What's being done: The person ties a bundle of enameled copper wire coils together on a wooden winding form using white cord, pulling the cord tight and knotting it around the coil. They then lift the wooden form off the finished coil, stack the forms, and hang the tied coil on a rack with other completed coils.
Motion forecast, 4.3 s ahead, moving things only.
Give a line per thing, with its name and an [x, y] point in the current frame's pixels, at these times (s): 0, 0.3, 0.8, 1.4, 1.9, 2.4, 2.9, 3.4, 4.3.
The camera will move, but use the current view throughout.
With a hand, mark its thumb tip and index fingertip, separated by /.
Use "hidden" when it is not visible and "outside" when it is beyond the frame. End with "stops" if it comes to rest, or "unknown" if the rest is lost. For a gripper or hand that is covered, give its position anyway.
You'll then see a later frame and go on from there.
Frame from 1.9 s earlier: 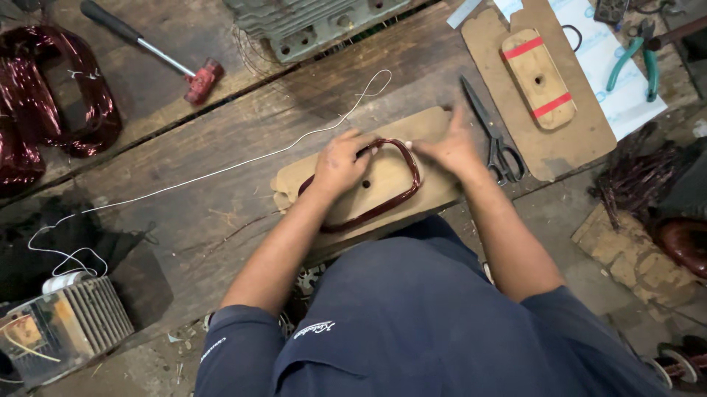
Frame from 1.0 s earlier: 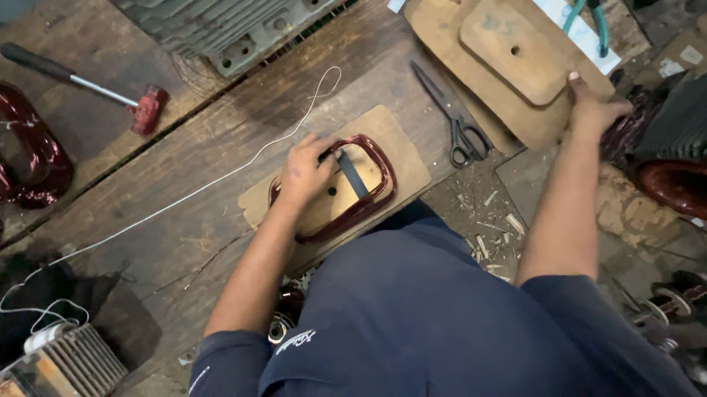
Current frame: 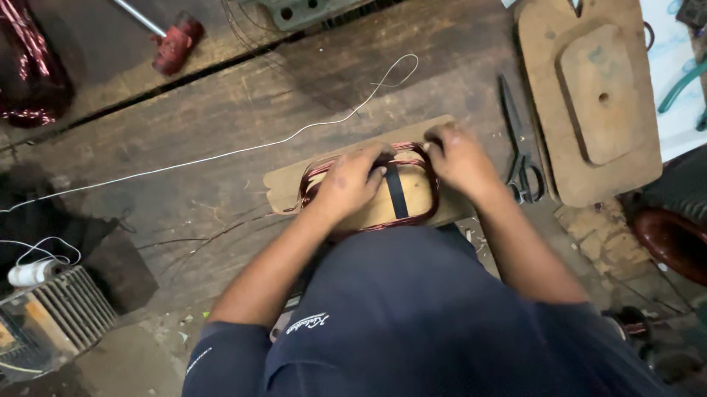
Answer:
left hand: [385, 171]/[389, 152] [374, 164]/[378, 152] [327, 166]/[323, 156] [324, 182]/[316, 172] [327, 195]/[315, 185] [325, 189]/[323, 165] [325, 189]/[333, 168] stops
right hand: [430, 146]/[431, 136] [418, 156]/[418, 141] [418, 153]/[410, 141] [417, 156]/[413, 143] [416, 168]/[413, 150] [423, 168]/[409, 155] [421, 165]/[407, 153] [423, 163]/[404, 143] [416, 158]/[401, 145]

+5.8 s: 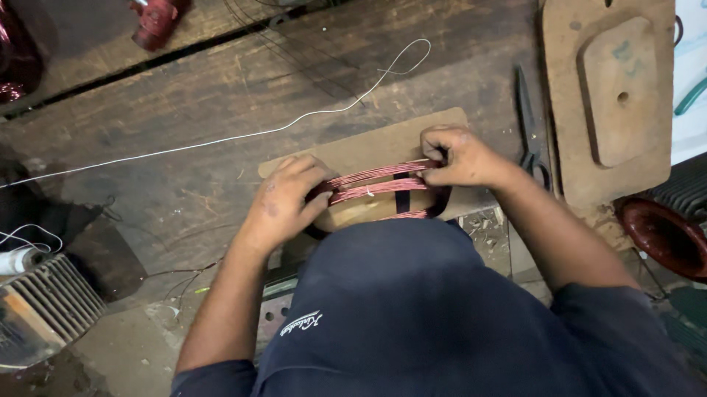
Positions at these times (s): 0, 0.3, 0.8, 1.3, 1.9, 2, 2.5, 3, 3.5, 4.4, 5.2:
enameled copper wire coil: [378, 194] [377, 191] [377, 188] [385, 201] [371, 180] [371, 180] [370, 186] [371, 177] stops
wooden form block with black tape: [374, 204] [373, 198] [373, 196] [383, 194] [368, 182] stops
left hand: [326, 200]/[329, 179] [325, 192]/[328, 173] [328, 184]/[329, 163] [331, 212]/[337, 191] [327, 163]/[324, 144] [325, 164]/[322, 147] [336, 165]/[329, 150] [336, 153]/[330, 137] [334, 148]/[324, 141] [334, 151]/[328, 138] [344, 146]/[334, 140]
right hand: [427, 175]/[447, 156] [424, 167]/[439, 150] [429, 161]/[428, 144] [438, 193]/[436, 175] [417, 142]/[413, 122] [416, 140]/[414, 122] [381, 153]/[379, 137] [374, 145]/[379, 127] [370, 121]/[370, 118] [377, 138]/[384, 125] [375, 138]/[383, 126]

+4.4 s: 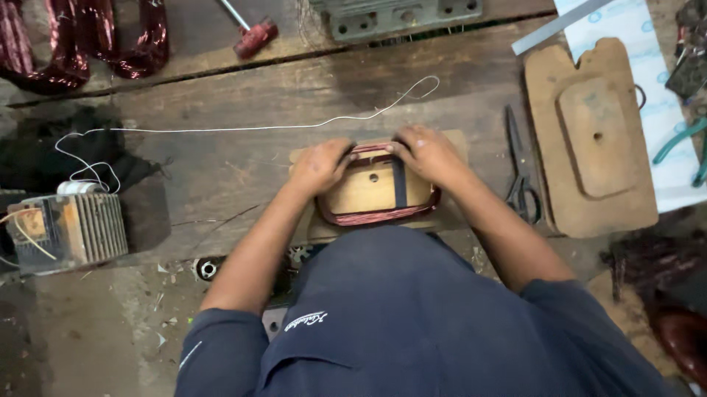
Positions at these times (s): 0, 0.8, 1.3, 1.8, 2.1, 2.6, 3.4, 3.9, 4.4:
white cord: [232, 129] [232, 129] [232, 130] [224, 95] [208, 105] [204, 107] [206, 107] stops
right hand: [390, 147]/[398, 141] [389, 153]/[397, 145] [416, 111]/[421, 101] [493, 45]/[484, 35] [384, 139]/[374, 135] [385, 148]/[371, 147] [382, 159]/[374, 163] [380, 154]/[373, 153] [369, 144]/[363, 138]

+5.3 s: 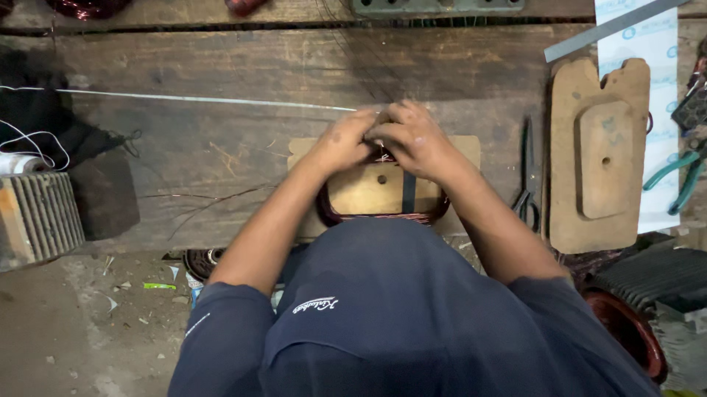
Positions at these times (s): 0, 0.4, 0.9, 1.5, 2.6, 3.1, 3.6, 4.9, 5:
white cord: [199, 100] [199, 112] [197, 111] [218, 96] [211, 99] stops
left hand: [371, 142]/[378, 126] [372, 133]/[378, 129] [379, 118]/[382, 107] [409, 120]/[409, 112] [375, 134]/[383, 138] [371, 129]/[369, 125] [374, 128]/[369, 122] [381, 116]/[376, 114] [381, 118]/[376, 114]
right hand: [386, 142]/[372, 134] [392, 156]/[379, 147] [403, 144]/[402, 138] [390, 146]/[389, 139] [398, 142]/[396, 133] [394, 141]/[396, 134] [395, 186]/[389, 177] [378, 177]/[377, 175] [378, 177]/[378, 175]

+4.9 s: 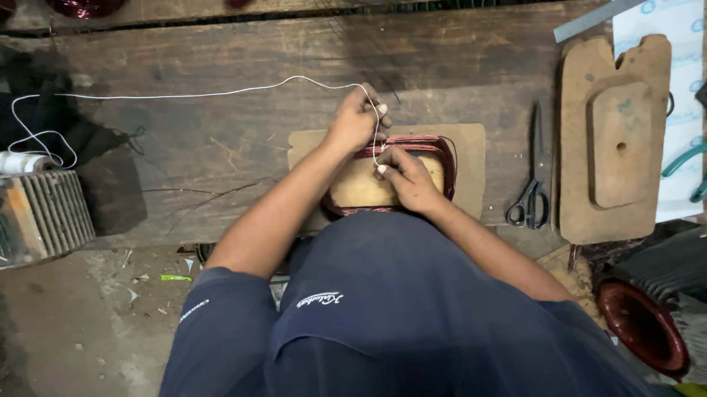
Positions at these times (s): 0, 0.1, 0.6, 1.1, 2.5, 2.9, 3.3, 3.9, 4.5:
white cord: [210, 95] [209, 95] [207, 99] [210, 98] [216, 111] [222, 102] [226, 111] [230, 121] [231, 108]
left hand: [384, 105]/[379, 104] [383, 107]/[378, 104] [381, 129]/[378, 118] [376, 105]/[369, 105] [389, 136]/[384, 118] [389, 133]/[387, 122] [387, 134]/[381, 130] stops
right hand: [381, 168]/[380, 167] [381, 169]/[381, 167] [384, 172]/[382, 171] [382, 167]/[384, 168] [425, 177]/[423, 165] [448, 125]/[448, 114] [437, 166]/[434, 157] [440, 136]/[441, 129] [408, 73]/[406, 59]

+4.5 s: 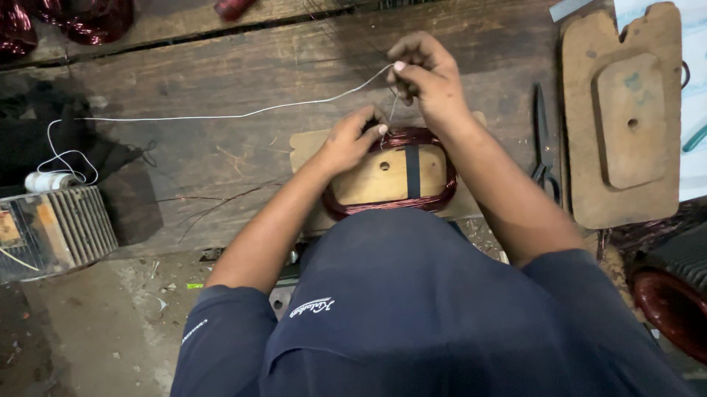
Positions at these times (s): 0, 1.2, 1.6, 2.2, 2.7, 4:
left hand: [384, 129]/[381, 125] [380, 126]/[376, 120] [383, 121]/[379, 117] [385, 120]/[383, 111] [389, 119]/[386, 115] [375, 113]/[372, 109]
right hand: [401, 66]/[398, 53] [394, 134]/[404, 123] [384, 134]/[397, 125] [391, 130]/[396, 125] [386, 139]/[390, 131] [397, 140]/[392, 141]

